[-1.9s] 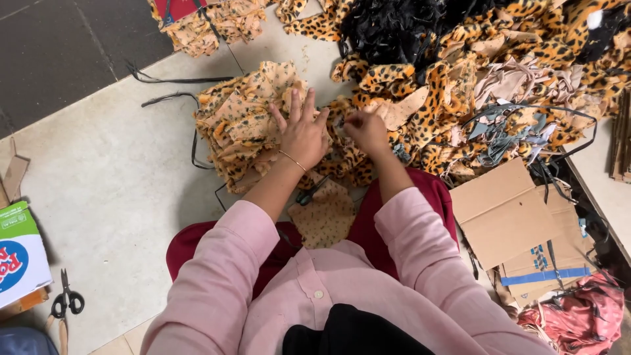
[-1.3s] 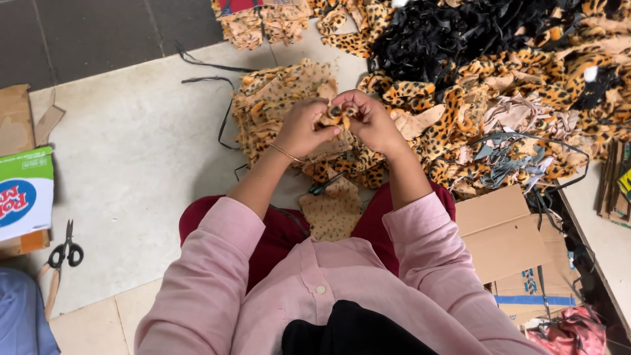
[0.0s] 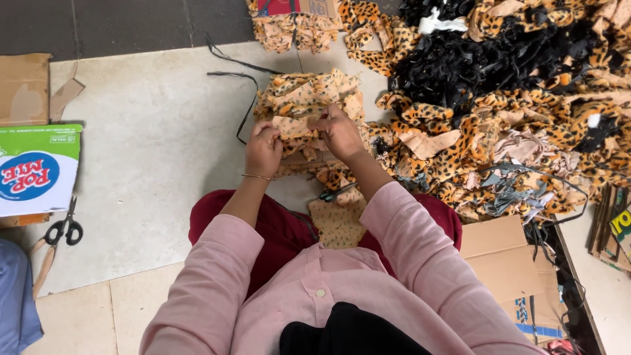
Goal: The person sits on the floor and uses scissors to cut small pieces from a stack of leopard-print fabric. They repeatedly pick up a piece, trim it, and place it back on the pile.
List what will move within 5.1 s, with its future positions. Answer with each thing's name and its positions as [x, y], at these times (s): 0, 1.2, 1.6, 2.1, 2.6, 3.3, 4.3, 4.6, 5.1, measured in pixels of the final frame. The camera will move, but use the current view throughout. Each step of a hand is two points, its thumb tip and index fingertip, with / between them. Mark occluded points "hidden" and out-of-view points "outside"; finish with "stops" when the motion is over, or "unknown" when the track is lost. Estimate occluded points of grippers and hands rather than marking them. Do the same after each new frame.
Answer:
small leopard-print fabric strip: [295, 126] [319, 125] hidden hidden hidden hidden hidden hidden hidden
small leopard-print fabric scrap: hidden hidden hidden [378, 149] [372, 161] [484, 147] hidden hidden hidden
leopard-print fabric piece with tan backing: hidden hidden hidden hidden hidden hidden [352, 147] [351, 153] [359, 127]
left hand: [276, 139]/[278, 134] [299, 137]/[302, 130] [352, 158]/[356, 156] [372, 166]/[382, 159] [362, 161]/[363, 155] [375, 158]/[379, 151] [353, 148]/[335, 142] [350, 148]/[333, 144] [338, 125]/[345, 128]
right hand: [322, 129]/[310, 129] [342, 128]/[343, 123] [392, 151]/[390, 149] [385, 157]/[385, 150] [372, 174]/[374, 152] [463, 145]/[458, 136] [372, 163]/[370, 153] [372, 156]/[374, 147] [375, 121]/[374, 117]

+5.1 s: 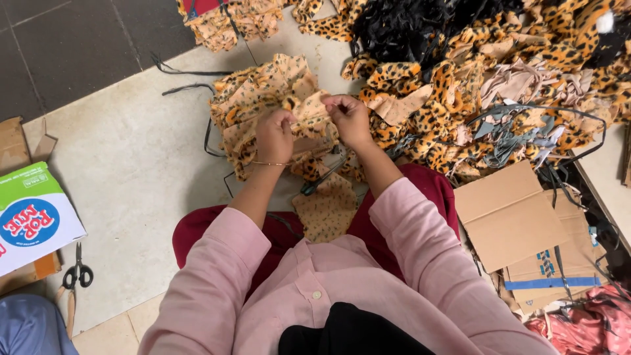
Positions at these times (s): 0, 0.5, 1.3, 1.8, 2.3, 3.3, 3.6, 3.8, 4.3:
oblong leopard-print fabric piece: hidden hidden hidden hidden [341, 94] [282, 124] [287, 127] [281, 131] [278, 129]
left hand: [288, 118]/[294, 119] [298, 86]/[311, 86] [313, 97]/[307, 81] [334, 114]/[334, 100] [340, 118]/[332, 88] [290, 128]/[284, 109] [278, 135]/[269, 128] [264, 135]/[257, 134] [249, 117]/[298, 154]
right hand: [325, 104]/[322, 100] [319, 120]/[321, 122] [326, 116]/[325, 111] [344, 139]/[339, 136] [350, 90]/[349, 83] [287, 118]/[282, 111] [282, 138]/[276, 115] [297, 131]/[289, 121] [291, 125]/[283, 122]

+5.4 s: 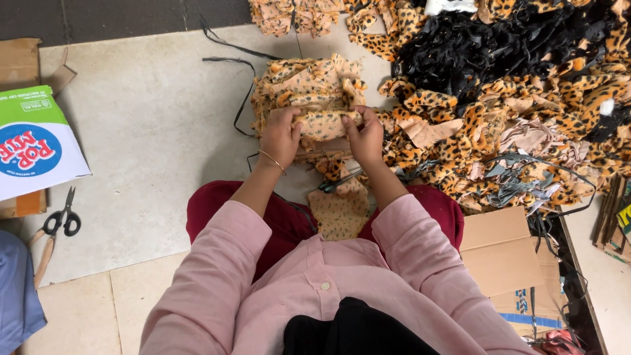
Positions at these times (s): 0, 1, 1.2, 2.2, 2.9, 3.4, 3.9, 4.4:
left hand: [299, 124]/[298, 111] [293, 129]/[297, 119] [290, 132]/[297, 123] [289, 116]/[291, 107] [312, 147]/[317, 123] [311, 142]/[314, 130] [323, 130]/[321, 128] [329, 130]/[324, 128]
right hand: [347, 117]/[351, 111] [340, 124]/[342, 121] [340, 128]/[340, 126] [344, 113]/[340, 109] [318, 140]/[319, 117] [373, 111]/[381, 107] [379, 132]/[373, 119] [397, 98]/[395, 96]

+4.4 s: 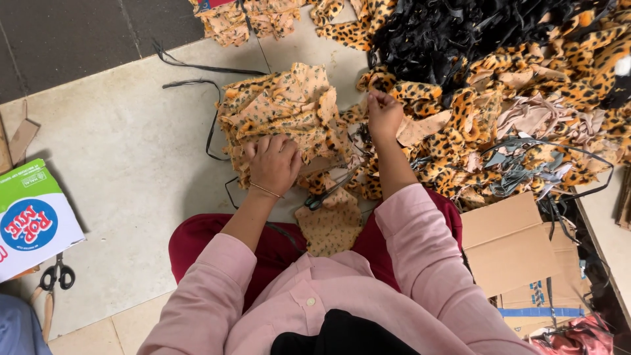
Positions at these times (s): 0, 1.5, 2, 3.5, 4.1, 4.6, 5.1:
wide leopard-print fabric piece with tan backing: hidden hidden hidden [377, 98] [322, 112] [306, 153] [300, 198]
left hand: [298, 151]/[293, 149] [356, 142]/[357, 136] [356, 143]/[360, 135] [349, 178]/[352, 156] [264, 119]/[298, 117] [299, 153]/[304, 142] [305, 208]/[287, 178]
right hand: [372, 98]/[370, 96] [368, 104]/[371, 92] [373, 118]/[377, 113] [378, 120]/[374, 110] [328, 152]/[315, 151] [327, 157]/[324, 152] [304, 207]/[295, 188]

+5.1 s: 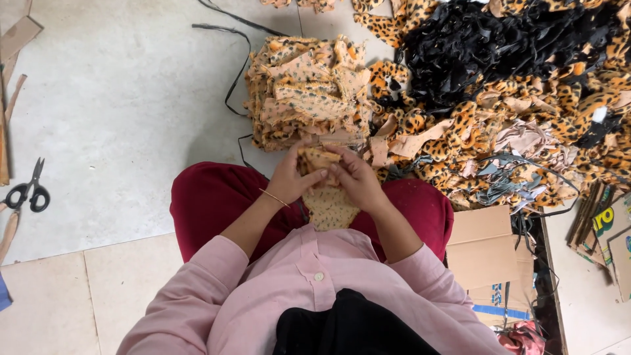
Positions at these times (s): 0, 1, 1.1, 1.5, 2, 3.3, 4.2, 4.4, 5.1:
wide leopard-print fabric piece with tan backing: [319, 161] [334, 149] [340, 128] [347, 102] [347, 103] [341, 106] stops
left hand: [325, 170]/[309, 139] [308, 154]/[322, 143] [314, 128]/[332, 117] [325, 98]/[339, 90] [341, 98]/[350, 88] [315, 90]/[313, 73] [316, 90]/[318, 69] [319, 89]/[317, 68] [331, 180]/[327, 176]
right hand: [329, 166]/[323, 147] [360, 147]/[358, 145] [371, 132]/[366, 126] [380, 106]/[376, 96] [365, 103]/[363, 94] [312, 82]/[315, 65] [315, 84]/[318, 66] [317, 79]/[318, 62] [346, 163]/[341, 157]

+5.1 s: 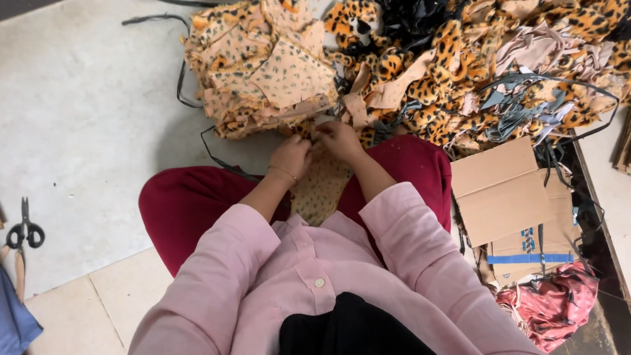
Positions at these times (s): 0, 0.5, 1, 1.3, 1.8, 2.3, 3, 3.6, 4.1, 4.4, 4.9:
tapered leopard-print fabric scrap: hidden hidden [291, 146] [284, 155] [303, 154] [308, 161] [277, 118] [259, 130] [256, 115] stops
dark-handled scissors: [304, 144] [306, 141] [295, 175] stops
left hand: [311, 155]/[306, 153] [303, 147]/[302, 131] [293, 154]/[289, 151] [286, 164]/[284, 152] [305, 172]/[301, 170] [312, 135]/[312, 146] [252, 126]/[250, 94] [232, 137]/[248, 123] [238, 124]/[224, 94] [237, 125]/[223, 90] [236, 119]/[227, 89]
right hand: [320, 133]/[314, 128] [313, 137]/[304, 130] [310, 133]/[308, 129] [311, 149]/[286, 140] [324, 148]/[318, 140] [322, 164]/[311, 167] [308, 124]/[296, 101] [267, 150]/[269, 137] [293, 118]/[290, 109] [306, 117]/[292, 110] [305, 120]/[287, 120]

